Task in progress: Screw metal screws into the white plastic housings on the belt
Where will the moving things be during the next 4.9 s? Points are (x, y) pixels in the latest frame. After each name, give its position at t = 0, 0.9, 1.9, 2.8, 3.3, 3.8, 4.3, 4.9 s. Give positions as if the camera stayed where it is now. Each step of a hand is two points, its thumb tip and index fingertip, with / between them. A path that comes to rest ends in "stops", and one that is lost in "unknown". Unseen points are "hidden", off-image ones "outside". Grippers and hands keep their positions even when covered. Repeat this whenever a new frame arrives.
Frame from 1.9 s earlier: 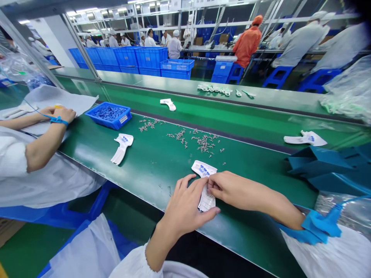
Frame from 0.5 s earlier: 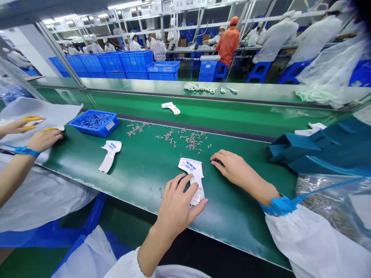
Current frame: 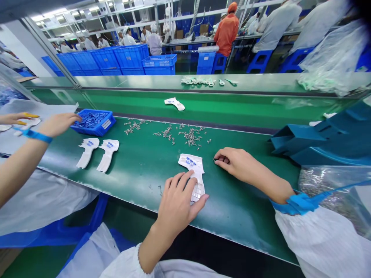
white plastic housing with blue print: (194, 175) (191, 173) (169, 185) (181, 131) (220, 86) stops
white plastic housing with blue print: (107, 154) (107, 154) (107, 154) (107, 154) (107, 154) (149, 166) (175, 170) (180, 169)
left hand: (205, 196)/(198, 183) (191, 187)/(193, 186) (200, 194)/(193, 174) (186, 186)/(178, 165) (143, 166)/(141, 156) (156, 182)/(156, 167) (176, 188)/(179, 174) (182, 183)/(186, 177)
right hand: (217, 162)/(215, 161) (191, 183)/(194, 185) (196, 183)/(196, 175) (189, 134)/(191, 138) (208, 132)/(199, 128) (215, 142)/(210, 140) (213, 145)/(208, 142) (184, 175)/(181, 173)

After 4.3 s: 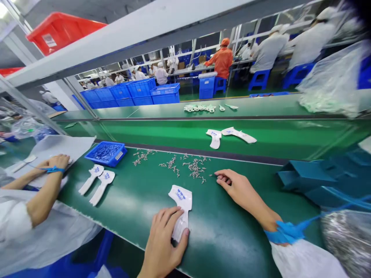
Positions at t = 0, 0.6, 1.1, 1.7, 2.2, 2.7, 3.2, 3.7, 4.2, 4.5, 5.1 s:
white plastic housing with blue print: (181, 208) (182, 209) (183, 211) (181, 212) (175, 209) (175, 209) (174, 208) (171, 206) (189, 159) (204, 154) (244, 142)
left hand: (183, 232)/(185, 215) (188, 228)/(192, 220) (191, 235)/(188, 210) (191, 234)/(187, 212) (188, 225)/(188, 216) (195, 235)/(188, 211) (194, 232)/(188, 210) (191, 230)/(185, 207) (185, 230)/(179, 204) (183, 230)/(181, 207) (107, 185)/(103, 179)
right hand: (218, 180)/(213, 176) (189, 220)/(187, 215) (191, 218)/(182, 210) (202, 187)/(198, 187) (188, 213)/(187, 209) (191, 217)/(184, 211) (193, 216)/(190, 212) (186, 219)/(188, 210) (204, 163)/(203, 162) unknown

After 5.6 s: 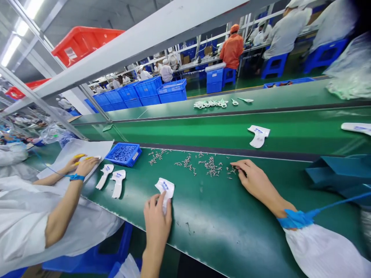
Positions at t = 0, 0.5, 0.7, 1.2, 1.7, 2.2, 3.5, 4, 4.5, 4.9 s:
white plastic housing with blue print: (166, 192) (221, 208) (222, 208) (226, 207) (227, 207) (218, 194) (217, 196) stops
left hand: (167, 201)/(165, 192) (219, 223)/(221, 209) (223, 227)/(228, 217) (230, 235)/(232, 217) (230, 234)/(232, 215) (220, 222)/(219, 202) (224, 221)/(217, 204) (223, 222)/(217, 205) (222, 221)/(216, 205) (221, 221)/(218, 208)
right hand: (238, 170)/(229, 165) (240, 174)/(233, 170) (240, 175)/(235, 170) (235, 178)/(234, 178) (235, 181)/(231, 181) (227, 189)/(227, 192) (218, 203)/(222, 211) (220, 204)/(223, 208) (234, 182)/(234, 183) (239, 184)/(239, 187)

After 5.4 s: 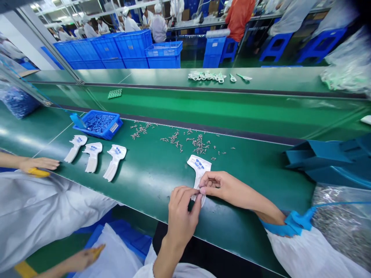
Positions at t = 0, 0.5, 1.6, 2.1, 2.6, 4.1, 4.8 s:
white plastic housing with blue print: (200, 174) (198, 177) (178, 181) (191, 145) (315, 116) stops
white plastic housing with blue print: (93, 156) (93, 156) (93, 156) (93, 156) (90, 157) (178, 183) (180, 183)
white plastic housing with blue print: (115, 161) (115, 161) (115, 161) (115, 161) (115, 161) (196, 178) (208, 184)
left hand: (197, 195)/(201, 193) (204, 197)/(200, 184) (196, 194)/(189, 177) (170, 196)/(175, 186) (95, 158)/(87, 155) (189, 189)/(188, 176) (212, 204)/(206, 184)
right hand: (199, 191)/(201, 190) (204, 187)/(208, 193) (191, 183)/(194, 184) (206, 148)/(208, 150) unknown

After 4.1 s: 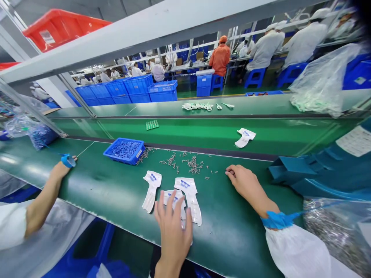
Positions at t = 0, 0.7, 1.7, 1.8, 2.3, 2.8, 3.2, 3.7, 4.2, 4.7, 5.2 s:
white plastic housing with blue print: (190, 197) (197, 201) (194, 200) (194, 200) (191, 198) (189, 198) (186, 197) (183, 196) (207, 148) (206, 142) (206, 142)
left hand: (185, 209)/(184, 196) (208, 225)/(202, 203) (209, 225)/(202, 204) (209, 225)/(202, 204) (209, 225)/(202, 204) (209, 224)/(201, 203) (209, 224)/(201, 203) (208, 223)/(201, 202) (203, 222)/(197, 201) (205, 223)/(200, 204) (192, 218)/(191, 202)
right hand: (228, 172)/(227, 174) (206, 207)/(207, 213) (219, 173)/(216, 172) (221, 173)/(219, 174) (212, 206)/(212, 213) (211, 206)/(211, 213) (210, 206)/(210, 203) (203, 210)/(204, 210) (218, 150)/(219, 152) (210, 183)/(205, 181) (204, 189)/(204, 194)

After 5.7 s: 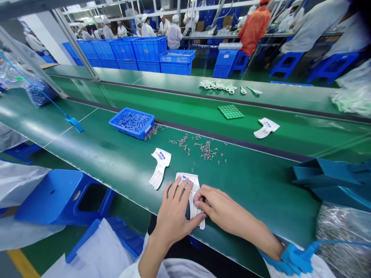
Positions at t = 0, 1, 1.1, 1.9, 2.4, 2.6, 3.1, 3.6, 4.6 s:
left hand: (202, 214)/(194, 185) (202, 213)/(195, 185) (201, 213)/(195, 185) (203, 214)/(195, 185) (204, 215)/(195, 185) (198, 209)/(192, 196) (198, 208)/(195, 200) (198, 207)/(195, 201) (197, 204)/(199, 203)
right hand: (198, 201)/(198, 208) (198, 201)/(198, 209) (198, 201)/(198, 209) (199, 200)/(198, 205) (204, 189)/(204, 191) (224, 168)/(221, 161) (226, 163)/(223, 160) (226, 168)/(221, 168) (201, 193)/(193, 188)

